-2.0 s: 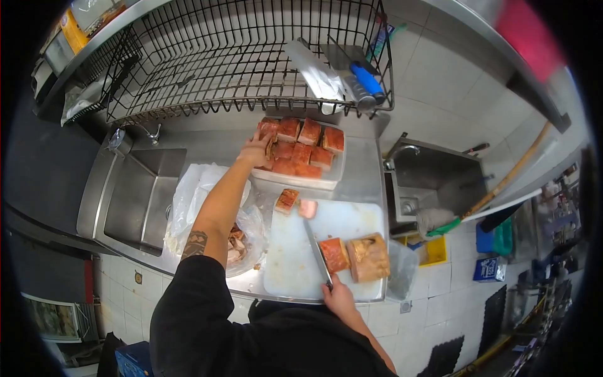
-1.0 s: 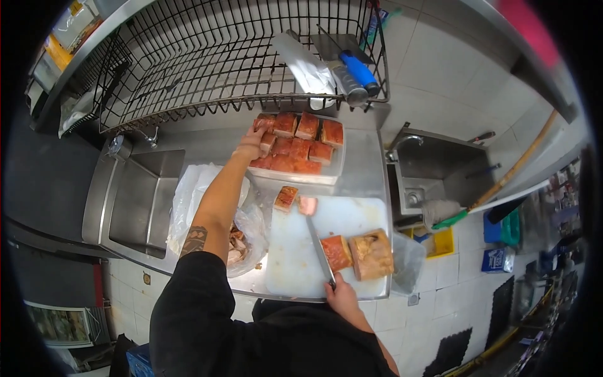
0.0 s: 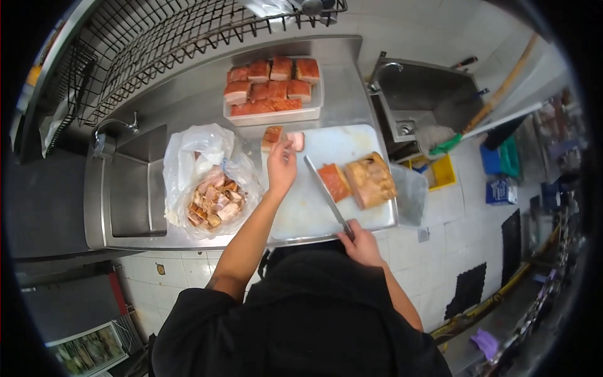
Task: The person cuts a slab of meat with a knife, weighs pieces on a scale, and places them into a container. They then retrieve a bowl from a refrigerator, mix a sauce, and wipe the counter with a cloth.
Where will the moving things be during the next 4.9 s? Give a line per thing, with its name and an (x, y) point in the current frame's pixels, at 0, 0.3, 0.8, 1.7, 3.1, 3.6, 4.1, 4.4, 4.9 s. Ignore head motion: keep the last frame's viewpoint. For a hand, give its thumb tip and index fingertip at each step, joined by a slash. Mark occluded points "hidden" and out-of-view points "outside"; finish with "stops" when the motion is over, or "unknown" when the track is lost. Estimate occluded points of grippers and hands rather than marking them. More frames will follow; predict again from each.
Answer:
red-skinned pork belly piece: (333, 182) (340, 186) (315, 194) (308, 108) hidden hidden hidden hidden (295, 207)
large kitchen knife: (327, 195) (365, 172) (343, 193) (339, 182) stops
left hand: (295, 151)/(294, 144) (341, 197)/(340, 165) (314, 215)/(305, 181) (299, 139)/(305, 73) unknown
right hand: (340, 237)/(348, 230) (359, 214)/(365, 209) (352, 227)/(360, 220) (345, 222)/(352, 215) stops

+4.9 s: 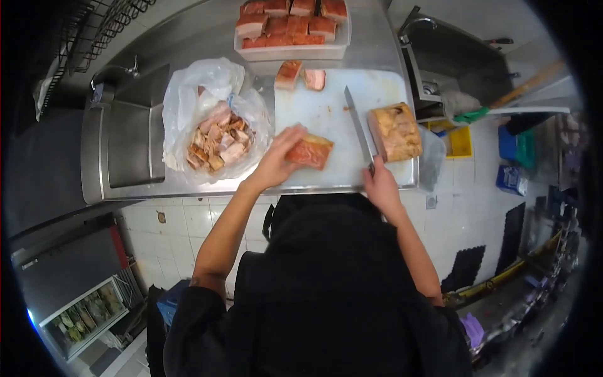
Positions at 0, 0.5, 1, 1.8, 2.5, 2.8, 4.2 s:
red-skinned pork belly piece: (309, 151) (320, 150) (324, 156) (324, 152) (325, 153) (321, 152) (326, 156)
large kitchen knife: (360, 130) (357, 131) (363, 129) (350, 153) (327, 139) (333, 132) (366, 133)
left hand: (305, 166)/(309, 136) (316, 147)/(310, 130) (318, 150)/(329, 140) (322, 148)/(314, 138) (321, 148)/(313, 136) (321, 149)/(315, 137) (312, 152)/(338, 140)
right hand: (365, 171)/(373, 164) (364, 171)/(371, 164) (366, 171)/(373, 165) (375, 201)/(383, 190) (350, 180)/(354, 170) (357, 171)/(361, 161) (369, 174)/(377, 169)

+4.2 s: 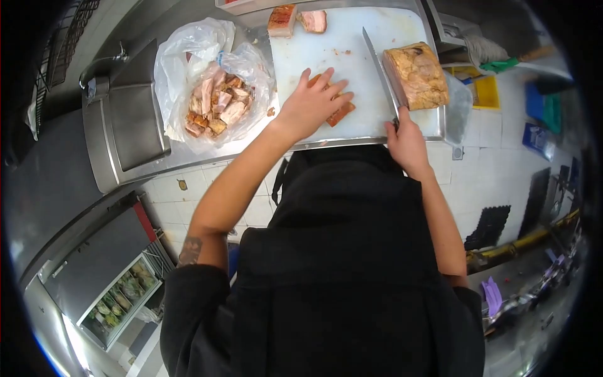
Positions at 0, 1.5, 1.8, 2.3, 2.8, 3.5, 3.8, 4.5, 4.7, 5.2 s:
red-skinned pork belly piece: (334, 106) (315, 92) (316, 92) (317, 92) (318, 91) (318, 91) (319, 90) (322, 92) (321, 90) (310, 78)
large kitchen knife: (382, 77) (377, 70) (377, 70) (378, 70) (377, 70) (377, 70) (377, 70) (369, 71) (372, 75) (372, 82)
left hand: (319, 102)/(348, 87) (309, 105)/(309, 76) unknown
right hand: (388, 124)/(398, 119) (385, 123)/(391, 119) (387, 127)/(392, 120) (385, 123)/(392, 119) (384, 122)/(391, 118) (384, 122)/(391, 118) (385, 124)/(391, 118) (369, 133)/(376, 109) (373, 143)/(375, 120) (455, 211)/(468, 203)

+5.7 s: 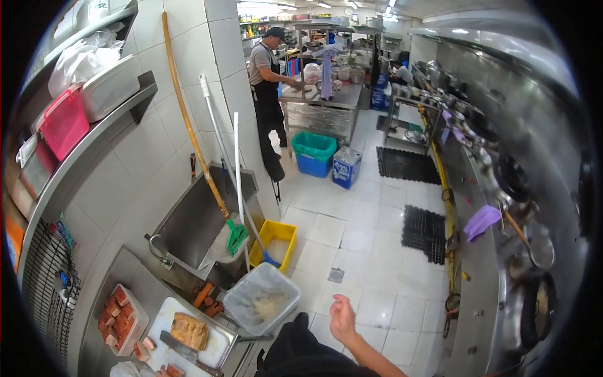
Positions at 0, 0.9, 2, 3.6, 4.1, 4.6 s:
left hand: (182, 376)/(165, 370) (285, 263)/(287, 266) (295, 167)/(293, 171) (209, 127)/(209, 128) (167, 107)/(163, 106) (168, 108)/(166, 107)
right hand: (337, 309)/(335, 298) (355, 196)/(360, 192) (370, 177)/(371, 176) (282, 113)/(283, 113) (229, 111)/(229, 111) (222, 115)/(223, 116)

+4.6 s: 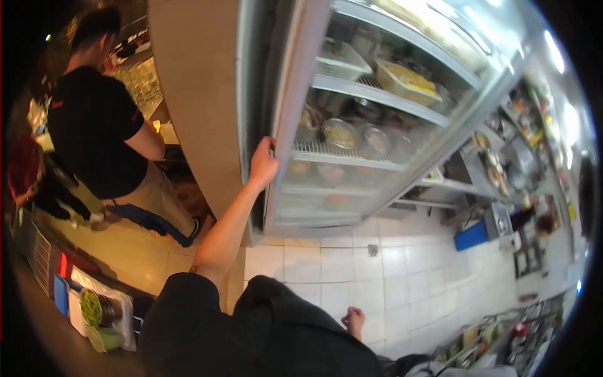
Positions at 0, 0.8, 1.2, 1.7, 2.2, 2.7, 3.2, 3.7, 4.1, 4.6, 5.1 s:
glass refrigerator door: (377, 118) (458, 254) (453, 259) (447, 264) (449, 256) (472, 243) (527, 318) stops
round orange lid: (337, 199) (337, 199) (337, 199) (348, 198) (332, 225) (249, 264) (244, 276) (318, 264) (384, 248) (455, 270) (497, 303)
plastic sauce tub: hidden hidden hidden hidden (326, 243) (243, 279) (237, 290) (317, 270) (363, 254) (436, 273) (485, 301)
left hand: (275, 156)/(275, 145) (341, 221)/(341, 222) (331, 204)/(329, 206) (334, 198)/(332, 200) (316, 237)/(314, 237) (240, 268)/(240, 267) (238, 275)/(240, 276) (326, 250)/(326, 252) (364, 245)/(363, 246) (441, 262)/(440, 261) (487, 293)/(487, 292)
right hand: (349, 308)/(349, 308) (389, 314)/(386, 314) (420, 317)/(415, 317) (421, 323)/(416, 323) (417, 325)/(412, 328) (361, 312)/(361, 307) (338, 305)/(339, 302) (399, 300)/(397, 299) (429, 300)/(428, 300) (463, 323)/(461, 324) (488, 319)/(487, 319)

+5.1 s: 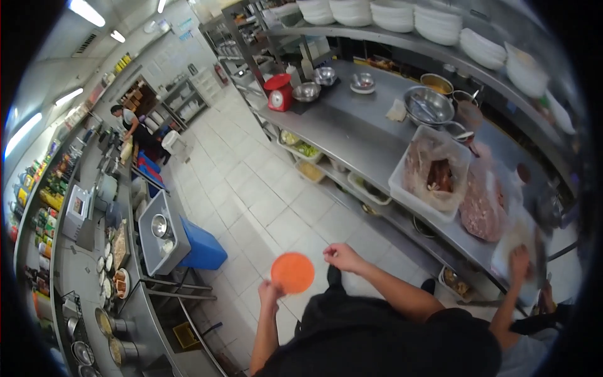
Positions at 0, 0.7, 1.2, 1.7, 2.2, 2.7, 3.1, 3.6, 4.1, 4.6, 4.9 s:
round orange lid: (292, 272) (348, 144) (306, 106) (309, 100) (339, 124) (337, 123) (336, 123) (335, 108) (354, 109) (368, 197) (368, 188)
plastic sauce tub: (293, 278) (347, 132) (309, 100) (310, 92) (333, 110) (332, 110) (331, 109) (328, 96) stops
folded beige cloth: (397, 110) (397, 110) (397, 113) (337, 123) (385, 140) stops
left hand: (279, 284)/(277, 284) (330, 135)/(330, 134) (288, 102)/(289, 102) (293, 93)/(294, 93) (325, 116)/(326, 115) (326, 113)/(327, 114) (325, 110)/(325, 113) (321, 96)/(323, 100) (335, 97)/(340, 98) (329, 105)/(334, 106) (319, 106)/(322, 106)
right hand: (324, 259)/(324, 255) (366, 139)/(367, 142) (386, 109)/(393, 104) (330, 140)/(331, 129) (358, 126)/(360, 128) (351, 123)/(353, 125) (351, 124)/(353, 125) (353, 103)/(353, 107) (365, 115)/(370, 115) (349, 207)/(351, 202) (349, 199)/(350, 193)

